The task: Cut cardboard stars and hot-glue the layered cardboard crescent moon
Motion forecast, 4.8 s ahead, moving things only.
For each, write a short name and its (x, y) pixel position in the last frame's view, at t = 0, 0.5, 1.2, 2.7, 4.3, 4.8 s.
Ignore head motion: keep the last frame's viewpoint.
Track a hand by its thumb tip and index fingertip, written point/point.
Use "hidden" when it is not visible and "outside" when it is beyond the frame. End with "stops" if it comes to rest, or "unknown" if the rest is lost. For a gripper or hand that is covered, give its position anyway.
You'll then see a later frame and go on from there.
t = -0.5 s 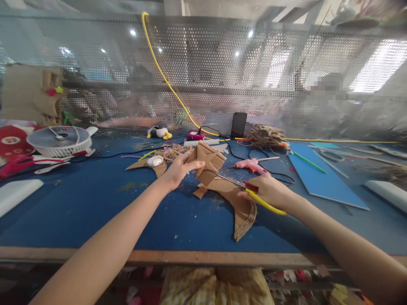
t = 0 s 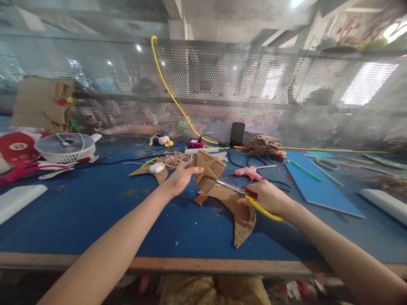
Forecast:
scissors with yellow and red handles: (247, 197) (248, 184) (257, 176) (262, 171) hidden (286, 175)
cardboard stack with star shape: (207, 169) (188, 151) (229, 174) (195, 152) (204, 155) (215, 164)
left hand: (204, 170)/(207, 165) (187, 150)/(187, 147) (230, 180)/(231, 175) (195, 159)/(194, 160) (205, 160)/(200, 163) (217, 171)/(214, 167)
right hand: (237, 200)/(256, 202) (240, 190)/(251, 190) (236, 188)/(245, 183) (245, 183)/(249, 182) unknown

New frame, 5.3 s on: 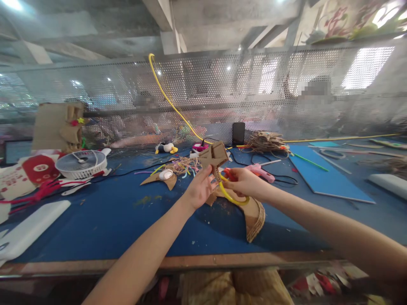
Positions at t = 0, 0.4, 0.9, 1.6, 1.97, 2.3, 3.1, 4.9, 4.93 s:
scissors with yellow and red handles: (224, 180) (208, 179) (201, 172) (210, 179) (217, 182) (238, 190) (256, 176) (263, 183) (263, 183)
cardboard stack with star shape: (214, 156) (203, 154) (187, 151) (199, 152) (215, 158) (227, 168) (236, 177) (208, 162) (208, 161)
left hand: (214, 163)/(214, 166) (204, 159)/(211, 161) (189, 155)/(195, 156) (199, 157)/(205, 156) (217, 166)/(221, 166) (226, 179)/(227, 172) (236, 188)/(231, 181) (209, 163)/(209, 173) (209, 163)/(210, 174)
right hand: (221, 183)/(229, 184) (211, 182)/(214, 181) (221, 207)/(213, 205) (260, 194)/(258, 195) (227, 199)/(220, 183) (233, 187)/(233, 173) (240, 185)/(245, 171) (268, 185)/(256, 193) (268, 185)/(256, 193)

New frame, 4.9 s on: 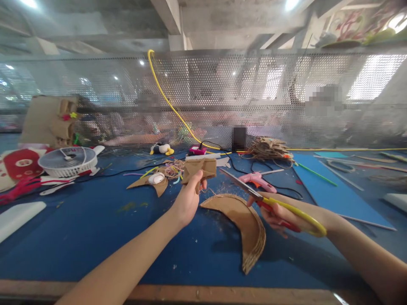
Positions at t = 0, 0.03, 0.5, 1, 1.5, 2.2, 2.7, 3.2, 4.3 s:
scissors with yellow and red handles: (262, 199) (263, 199) (265, 204) (264, 205) (265, 206) (263, 202) (264, 208) (263, 210) (264, 218)
left hand: (201, 170)/(200, 182) (201, 170)/(201, 183) (205, 171)/(203, 173) (206, 171)/(204, 175) (206, 172)/(206, 174) (201, 170)/(199, 171) (206, 176)/(205, 181) (207, 179)/(203, 192) (205, 180)/(200, 196)
right hand: (269, 204)/(253, 209) (269, 204)/(253, 209) (293, 222)/(253, 215) (285, 216)/(253, 215) (285, 216)/(253, 216) (286, 226)/(252, 211) (289, 232)/(251, 215) (283, 234)/(254, 221) (253, 220)/(256, 223)

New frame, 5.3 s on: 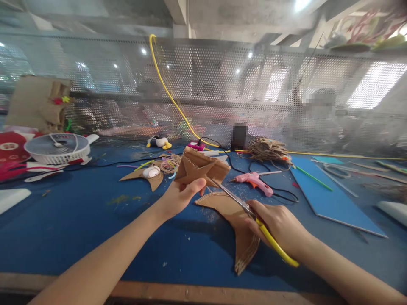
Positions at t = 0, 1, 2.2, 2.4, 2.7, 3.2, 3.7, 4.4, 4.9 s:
scissors with yellow and red handles: (256, 219) (254, 213) (252, 205) (253, 207) (252, 209) (254, 212) (256, 213) (257, 216) (255, 212)
cardboard stack with star shape: (202, 169) (203, 171) (188, 158) (198, 165) (203, 171) (206, 174) (208, 177) stops
left hand: (204, 179)/(197, 194) (205, 178)/(202, 196) (191, 165)/(193, 183) (201, 172)/(199, 190) (206, 179)/(201, 194) (209, 182)/(202, 197) (212, 187)/(204, 200) stops
right hand: (245, 218)/(247, 214) (248, 211)/(254, 218) (243, 219)/(242, 197) (246, 221)/(243, 197) (245, 224)/(244, 205) (246, 223)/(245, 207) (248, 213)/(250, 210) (250, 215)/(255, 220) (244, 218)/(247, 207)

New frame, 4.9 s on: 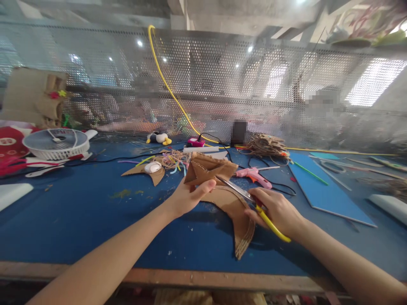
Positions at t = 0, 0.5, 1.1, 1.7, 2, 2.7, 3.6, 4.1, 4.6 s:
cardboard stack with star shape: (210, 171) (209, 170) (209, 172) (208, 169) (210, 172) (209, 173) (207, 165) (205, 164) (204, 162)
left hand: (214, 180)/(205, 194) (213, 180)/(206, 192) (215, 182)/(206, 194) (213, 179)/(205, 192) (214, 182)/(210, 191) (215, 183)/(209, 194) (207, 172)/(205, 187) unknown
right hand: (245, 210)/(247, 199) (245, 218)/(246, 201) (253, 228)/(245, 202) (247, 209)/(253, 209) (246, 212)/(248, 203) (250, 209)/(253, 209) (250, 209)/(256, 209) (250, 209)/(254, 213) (247, 201)/(253, 199)

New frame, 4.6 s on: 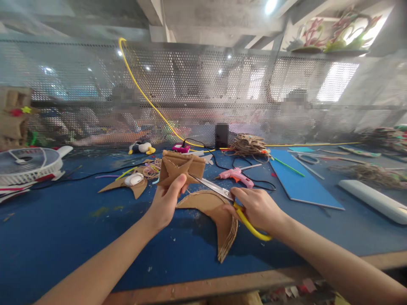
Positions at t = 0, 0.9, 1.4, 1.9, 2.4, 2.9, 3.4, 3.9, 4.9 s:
scissors with yellow and red handles: (234, 202) (237, 207) (234, 205) (235, 207) (232, 200) (233, 203) (237, 203) (237, 205) (241, 212)
left hand: (184, 174)/(181, 189) (187, 180)/(182, 193) (179, 169)/(181, 170) (181, 170)/(181, 170) (182, 177)/(181, 190) (175, 172)/(175, 188) (178, 176)/(178, 189) (185, 183)/(180, 197) (183, 183)/(179, 201)
right hand: (227, 204)/(233, 201) (229, 209)/(232, 210) (224, 210)/(229, 214) (226, 206)/(232, 210) (224, 211)/(231, 199) (224, 220)/(225, 198) (228, 216)/(228, 198) (228, 218)/(228, 202) (230, 213)/(238, 217)

